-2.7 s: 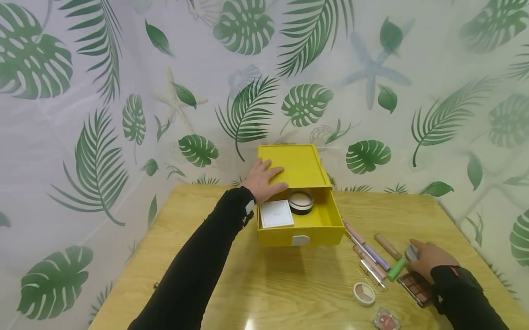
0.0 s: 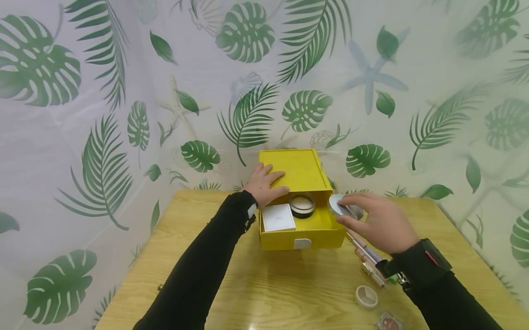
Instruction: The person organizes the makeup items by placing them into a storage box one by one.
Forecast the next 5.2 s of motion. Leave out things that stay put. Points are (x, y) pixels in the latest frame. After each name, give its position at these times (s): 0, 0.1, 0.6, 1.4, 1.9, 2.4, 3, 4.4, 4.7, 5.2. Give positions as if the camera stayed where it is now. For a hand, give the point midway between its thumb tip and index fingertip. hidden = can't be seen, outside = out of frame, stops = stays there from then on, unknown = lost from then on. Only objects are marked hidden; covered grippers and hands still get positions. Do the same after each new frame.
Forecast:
round pale blue compact: (343, 206) (338, 206) (320, 216) (309, 221) (308, 220) (310, 221) (312, 220) (312, 208) (312, 208) hidden
yellow top drawer: (302, 230) (302, 230) (302, 230) (302, 230) (302, 230) (302, 230) (302, 230) (301, 223) (298, 214) (296, 205)
right hand: (340, 208) (336, 209) (320, 217) (311, 220) (310, 219) (316, 220) (315, 213) (305, 231) (300, 221) (298, 211)

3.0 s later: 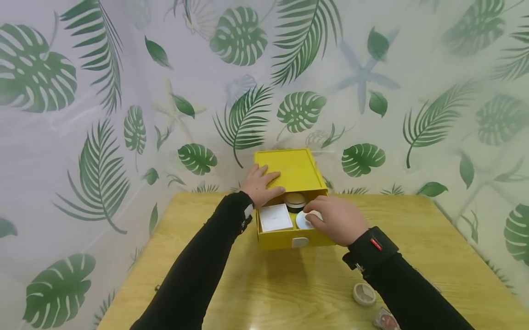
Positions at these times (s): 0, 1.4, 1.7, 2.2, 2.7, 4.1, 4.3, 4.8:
round pale blue compact: (308, 219) (306, 207) (306, 207) hidden hidden hidden hidden hidden
yellow top drawer: (299, 230) (298, 222) (295, 213) (292, 205) (292, 200) stops
yellow middle drawer: hidden hidden (279, 222) (279, 222) (279, 222) (288, 221) (290, 223) (291, 228)
right hand: (310, 212) (301, 230) (296, 221) (294, 210) (294, 203) (294, 222) (294, 224) (296, 233)

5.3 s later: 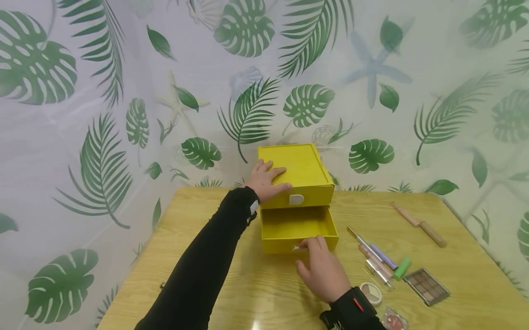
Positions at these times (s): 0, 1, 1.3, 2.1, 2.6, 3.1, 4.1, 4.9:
small round white concealer palette: (371, 293) (371, 293) (371, 293) (364, 291) (359, 292) (357, 290) (347, 283) (293, 234)
right hand: (303, 246) (308, 257) (322, 262) (359, 284) (360, 285) (360, 284) (340, 273) (292, 229)

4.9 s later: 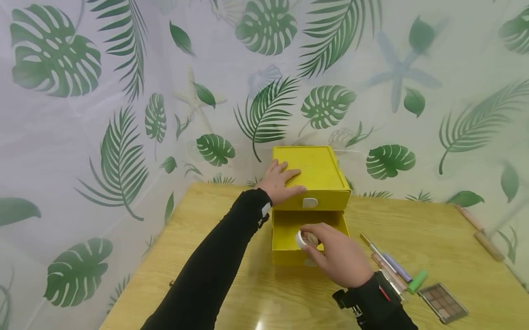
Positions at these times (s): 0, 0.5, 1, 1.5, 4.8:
small round white concealer palette: (307, 239) (288, 236) (284, 242) (284, 244) (287, 246)
right hand: (305, 233) (289, 229) (286, 236) (286, 236) unknown

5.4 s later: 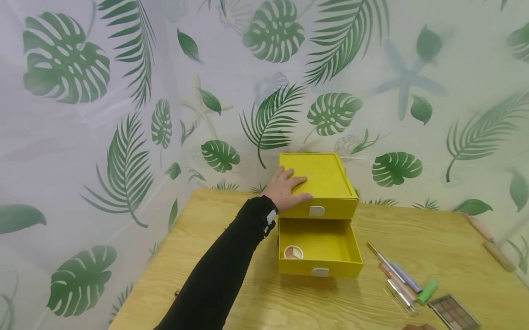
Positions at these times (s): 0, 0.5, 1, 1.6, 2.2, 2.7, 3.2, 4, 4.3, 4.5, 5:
clear square pink blush compact: hidden hidden (394, 327) (344, 265) (322, 246) (312, 249) (312, 254) stops

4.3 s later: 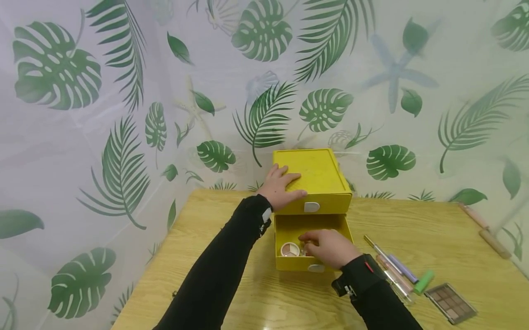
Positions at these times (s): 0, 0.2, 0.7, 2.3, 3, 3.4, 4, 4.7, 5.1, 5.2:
rectangular brown eyeshadow palette: (450, 303) (450, 303) (450, 303) (441, 295) (427, 296) (419, 296) (375, 253) (344, 238) (340, 237) (338, 238)
right hand: (307, 235) (309, 230) (328, 237) (433, 291) unknown

